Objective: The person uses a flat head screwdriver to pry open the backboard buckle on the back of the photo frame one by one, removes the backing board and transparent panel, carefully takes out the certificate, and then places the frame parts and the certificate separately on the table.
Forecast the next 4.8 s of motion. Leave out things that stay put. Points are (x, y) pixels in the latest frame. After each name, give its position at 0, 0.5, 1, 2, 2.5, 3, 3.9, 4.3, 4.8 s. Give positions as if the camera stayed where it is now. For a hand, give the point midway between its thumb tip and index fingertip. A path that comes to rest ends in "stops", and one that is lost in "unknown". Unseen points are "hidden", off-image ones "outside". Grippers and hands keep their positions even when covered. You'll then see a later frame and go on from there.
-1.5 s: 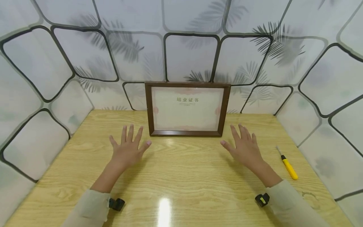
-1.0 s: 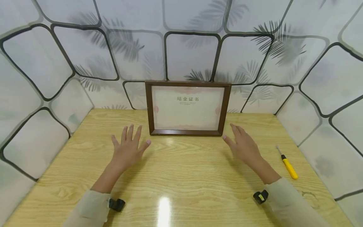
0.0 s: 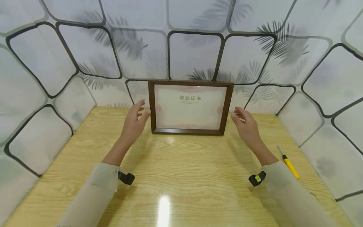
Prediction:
brown wooden photo frame: (190, 108) (190, 108) (190, 108) (190, 108) (190, 109) (191, 113) (191, 125) (193, 133) (193, 139)
left hand: (148, 105) (147, 94) (148, 82) (150, 79) (149, 81) (146, 89) (139, 115) (139, 129) (141, 146)
right hand: (233, 110) (236, 101) (236, 91) (231, 83) (234, 85) (238, 94) (245, 120) (246, 133) (244, 145)

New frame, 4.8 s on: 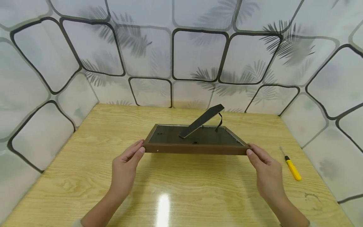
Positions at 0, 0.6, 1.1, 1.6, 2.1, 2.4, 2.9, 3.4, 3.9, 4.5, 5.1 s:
brown wooden photo frame: (196, 138) (195, 143) (195, 145) (195, 146) stops
left hand: (144, 144) (149, 152) (150, 158) (151, 161) (151, 161) (150, 161) (151, 165) (151, 163) (148, 154) (150, 140) (149, 146)
right hand: (247, 146) (244, 154) (239, 162) (237, 167) (237, 166) (237, 160) (233, 143) (231, 143) (233, 151) (233, 159) (240, 138)

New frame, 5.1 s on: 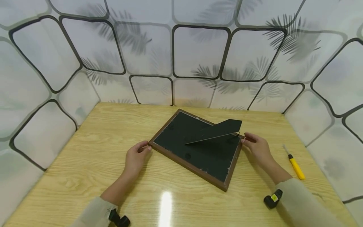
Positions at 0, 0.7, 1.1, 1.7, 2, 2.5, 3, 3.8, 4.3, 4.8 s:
left hand: (150, 144) (152, 140) (152, 132) (156, 121) (156, 129) (166, 144) (166, 144) (167, 133) stops
right hand: (242, 136) (241, 138) (242, 146) (239, 157) (237, 147) (230, 140) (229, 144) (224, 151) (223, 152) (225, 141)

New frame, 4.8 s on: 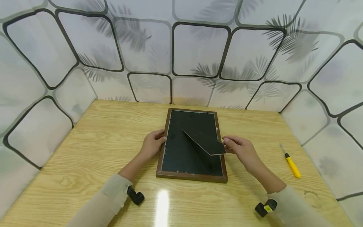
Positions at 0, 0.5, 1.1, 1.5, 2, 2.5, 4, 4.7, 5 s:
right hand: (223, 139) (220, 142) (219, 154) (218, 157) (217, 159) (217, 161) (211, 164) (213, 162) (216, 160)

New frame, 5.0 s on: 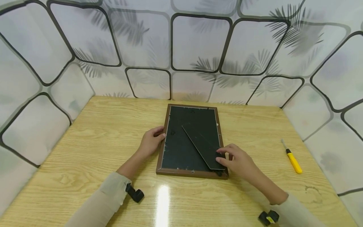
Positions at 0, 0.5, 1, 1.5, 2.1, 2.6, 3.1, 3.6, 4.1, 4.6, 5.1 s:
yellow-handled screwdriver: (292, 157) (292, 157) (292, 157) (292, 157) (291, 156) (287, 155) (274, 145) (259, 139) (245, 134) (227, 129) (211, 125)
right hand: (217, 156) (238, 145) (276, 143) (291, 152) (290, 157) (288, 156) (274, 149) (261, 142) (248, 136) (231, 130) (215, 127)

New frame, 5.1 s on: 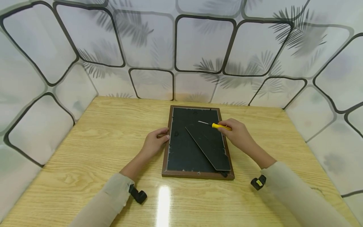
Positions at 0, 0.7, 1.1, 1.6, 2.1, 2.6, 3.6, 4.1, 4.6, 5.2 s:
yellow-handled screwdriver: (215, 125) (198, 118) (194, 118) (190, 118) (189, 117) (190, 117) (189, 117) (189, 115) (188, 113) (185, 110)
right hand: (218, 127) (200, 119) (196, 118) (192, 119) (191, 118) (192, 118) (192, 117) (193, 115) (191, 111) (186, 107)

